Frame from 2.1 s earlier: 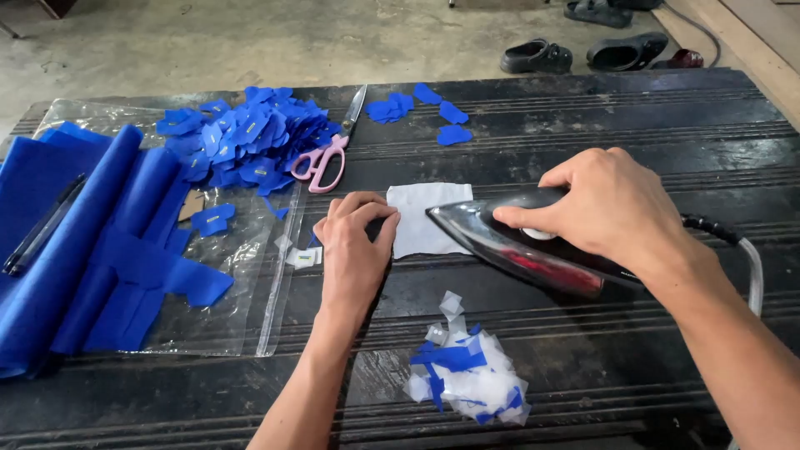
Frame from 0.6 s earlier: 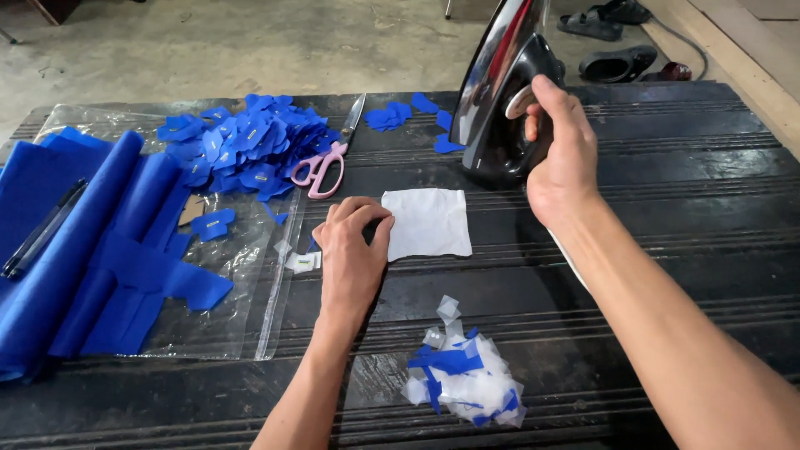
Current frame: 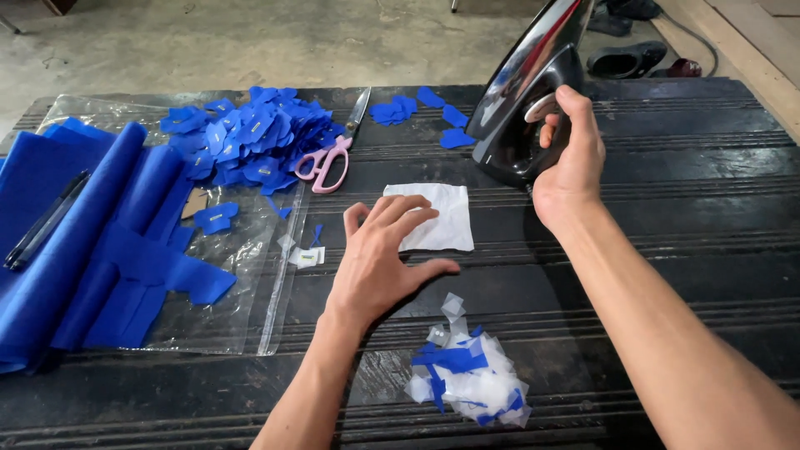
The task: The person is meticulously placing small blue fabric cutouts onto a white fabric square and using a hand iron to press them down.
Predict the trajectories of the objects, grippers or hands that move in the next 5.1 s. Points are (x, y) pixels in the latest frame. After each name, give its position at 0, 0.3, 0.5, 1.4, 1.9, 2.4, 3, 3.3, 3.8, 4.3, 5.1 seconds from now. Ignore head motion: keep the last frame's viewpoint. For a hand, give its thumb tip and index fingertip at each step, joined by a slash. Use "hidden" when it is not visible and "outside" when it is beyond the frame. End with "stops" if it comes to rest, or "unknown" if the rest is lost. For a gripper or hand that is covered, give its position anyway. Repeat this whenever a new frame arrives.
white fabric square: (432, 216) (436, 218) (438, 220) (424, 195) (391, 183) (375, 177) stops
small blue fabric cutout: hidden hidden hidden (429, 225) (430, 224) (431, 226) (429, 229) (429, 229) (433, 227) (423, 210) (425, 221)
clear label transfer film: hidden hidden hidden (431, 221) (431, 221) (431, 221) (429, 225) (429, 225) (454, 223) (456, 290) (458, 301)
left hand: (453, 268)/(437, 216) (450, 266)/(435, 229) (452, 264)/(437, 231) (403, 209)/(410, 195) (368, 221)/(375, 198) (381, 220)/(390, 191) (431, 238)/(424, 219) (430, 240)/(424, 218) (431, 239)/(426, 216) (418, 217)/(418, 204) (418, 235)/(399, 174)
right hand: (564, 87)/(559, 109) (568, 90)/(561, 113) (567, 93)/(561, 121) (451, 232)/(444, 231) (451, 234)/(444, 235) (446, 224)/(445, 224) (434, 225)/(436, 213) (435, 225)/(435, 213) (459, 217)/(461, 215) (460, 289)/(457, 280) (427, 224)/(426, 175)

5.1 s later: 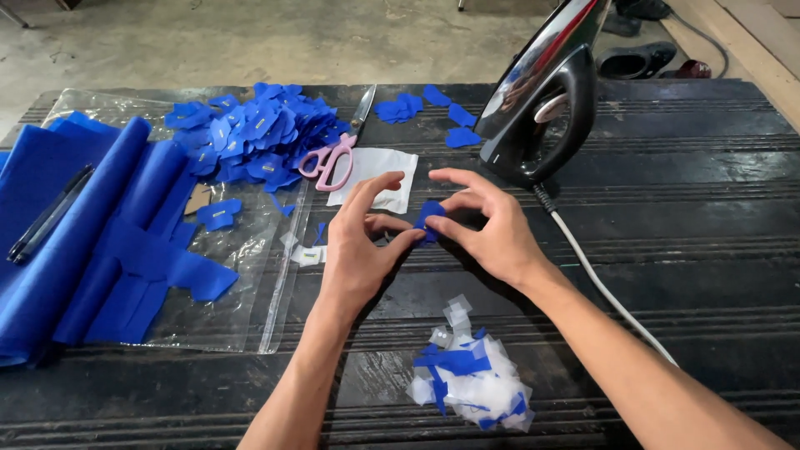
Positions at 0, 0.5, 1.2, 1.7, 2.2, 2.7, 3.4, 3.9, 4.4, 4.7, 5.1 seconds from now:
small blue fabric cutout: (429, 220) (423, 220) (424, 219) (426, 221) (268, 90) hidden hidden hidden hidden hidden hidden
small blue fabric cutout: (461, 138) (461, 138) (461, 138) (461, 138) (461, 138) (461, 138) (456, 140) (441, 181) (433, 223) (440, 231) (440, 229)
left hand: (421, 235)/(403, 172) (419, 228)/(399, 173) (419, 227)/(401, 177) (414, 223)/(409, 191) (256, 97)/(261, 97) (292, 154)/(299, 157) (402, 219)/(405, 219) (400, 225)/(406, 215) (405, 242)/(426, 189) (412, 242)/(434, 215) (418, 249)/(444, 220)
right hand: (430, 224)/(430, 173) (430, 225)/(431, 191) (430, 221)/(433, 196) (431, 217)/(433, 198) (445, 205)/(436, 197) (443, 208)/(438, 195) (425, 180)/(432, 158) (446, 216)/(433, 199) (463, 227)/(452, 226) (471, 215)/(450, 212) (455, 231)/(439, 224)

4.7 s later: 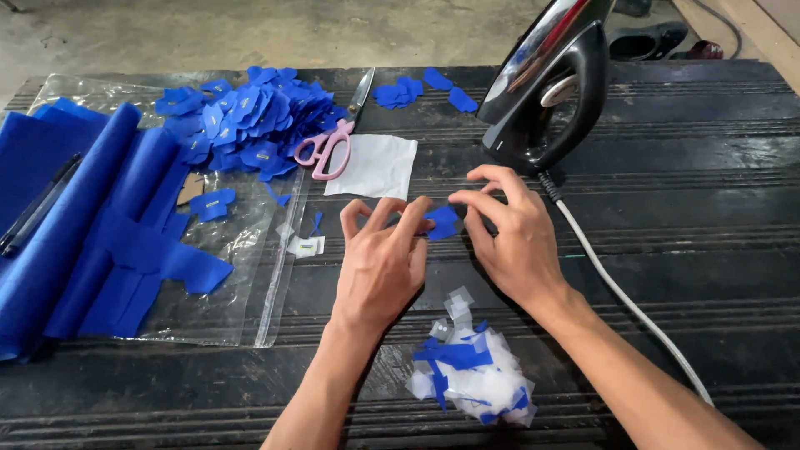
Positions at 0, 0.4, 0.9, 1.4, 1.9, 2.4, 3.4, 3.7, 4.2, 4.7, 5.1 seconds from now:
clear label transfer film: hidden hidden hidden hidden hidden (308, 204) (448, 201) (448, 200) (445, 208) (442, 209) (455, 197)
small stack of whitish labels: (306, 246) (306, 246) (306, 246) (310, 246) (328, 230) stops
left hand: (412, 233)/(435, 205) (418, 241)/(445, 210) (411, 233)/(434, 210) (326, 248)/(302, 237) (331, 228)/(330, 213) (307, 208)/(305, 200) (446, 216)/(449, 205) (429, 203)/(432, 182) (435, 215)/(431, 185) (436, 215)/(423, 182) (423, 206)/(427, 193)
right hand: (473, 205)/(451, 202) (456, 222)/(440, 214) (445, 221)/(442, 219) (448, 215)/(443, 213) (452, 214)/(446, 215) (450, 214)/(446, 215) (454, 205)/(456, 203) (459, 197)/(463, 203) (447, 211)/(452, 204) (441, 217)/(445, 214) (457, 205)/(457, 202)

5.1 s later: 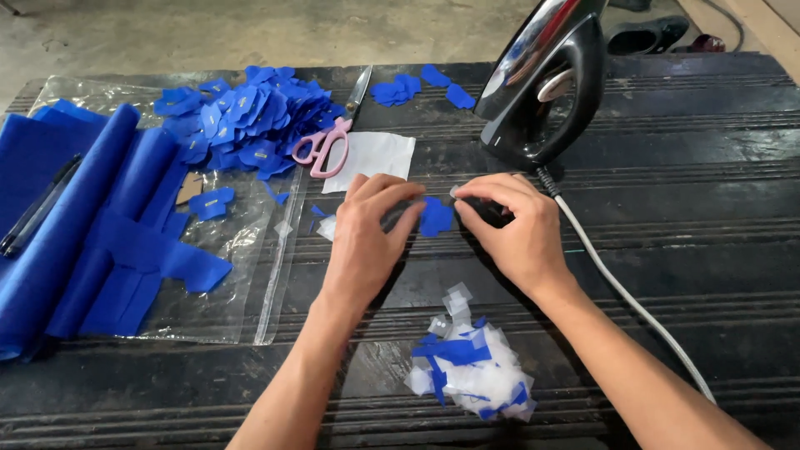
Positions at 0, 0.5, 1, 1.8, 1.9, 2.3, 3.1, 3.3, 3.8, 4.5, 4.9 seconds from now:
clear label transfer film: (455, 193) (437, 207) (432, 209) (430, 211) (430, 211) (431, 209) (429, 209) (429, 209) stops
left hand: (422, 202)/(426, 189) (430, 226)/(426, 205) (433, 227)/(425, 207) (434, 229)/(425, 208) (434, 230)/(425, 208) (436, 229)/(425, 208) (436, 228)/(424, 208) (436, 230)/(424, 207) (435, 231)/(423, 208) (423, 212)/(410, 192) (381, 207)/(391, 185)
right hand: (457, 201)/(457, 197) (443, 215)/(438, 212) (441, 219)/(437, 210) (438, 213)/(434, 201) (438, 216)/(433, 202) (437, 217)/(435, 202) (438, 217)/(433, 201) (438, 217)/(435, 201) (438, 218)/(434, 201) (440, 219)/(439, 196) (454, 203)/(450, 190)

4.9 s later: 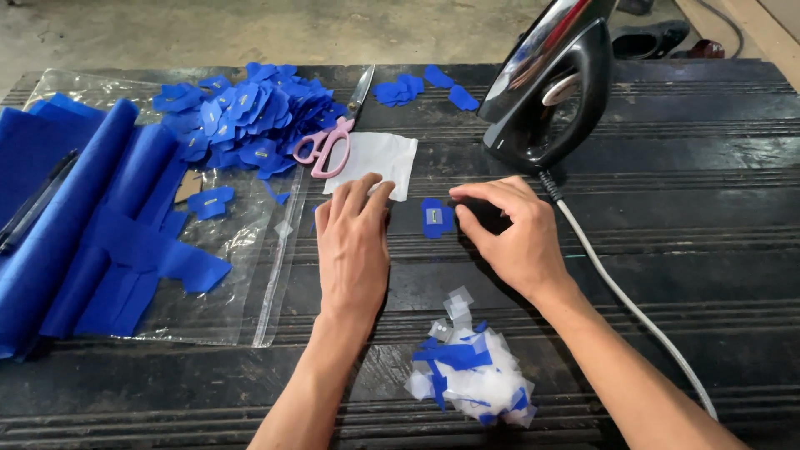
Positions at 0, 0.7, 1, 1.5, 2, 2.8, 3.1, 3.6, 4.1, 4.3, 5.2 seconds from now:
black clothes iron: (549, 82) (549, 82) (549, 82) (549, 82) (549, 82) (549, 82) (549, 82) (551, 73) (540, 67) (506, 108) (530, 241)
white fabric square: (374, 162) (376, 165) (374, 164) (374, 166) (376, 164) (418, 198) stops
left hand: (382, 210)/(393, 188) (377, 203)/(386, 176) (368, 192)/(370, 164) (372, 192)/(376, 168) (377, 193)/(382, 171) (387, 211)/(382, 200) stops
right hand: (456, 207)/(452, 194) (451, 219)/(447, 199) (441, 216)/(438, 197) (435, 219)/(438, 194) (443, 206)/(444, 189) (463, 188)/(445, 186) (481, 188)/(467, 187) (564, 109)/(602, 111) (563, 72)/(581, 84) (521, 88)/(545, 94) (493, 198)/(543, 213)

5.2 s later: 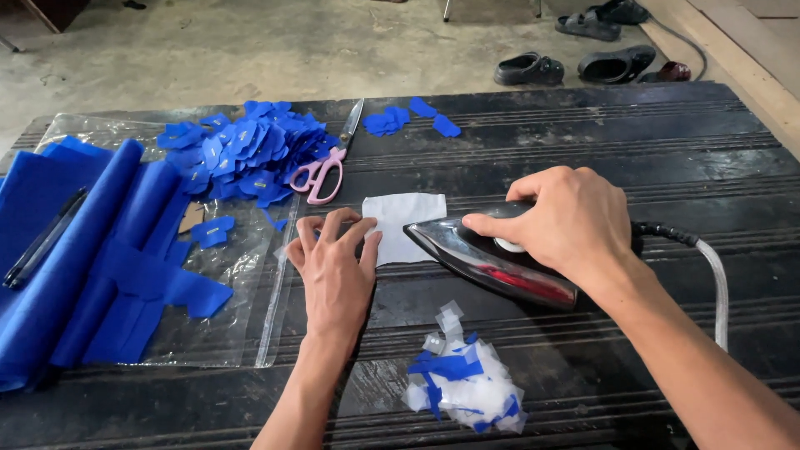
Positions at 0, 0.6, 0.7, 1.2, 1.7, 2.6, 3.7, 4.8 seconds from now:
black clothes iron: (506, 256) (504, 253) (505, 255) (501, 254) (502, 261) (511, 107) (529, 108) (527, 111)
left hand: (378, 236)/(374, 227) (378, 236)/(373, 228) (377, 236)/(373, 227) (378, 237)/(375, 227) (377, 237)/(376, 227) (377, 236)/(375, 226) (404, 244)/(391, 222) (391, 235)/(395, 236)
right hand: (472, 218)/(519, 230) (474, 221)/(519, 230) (477, 225)/(520, 230) (461, 222)/(508, 205) (464, 228)/(511, 210) (554, 78)/(560, 119) (570, 102)/(561, 123) (432, 239)/(419, 227)

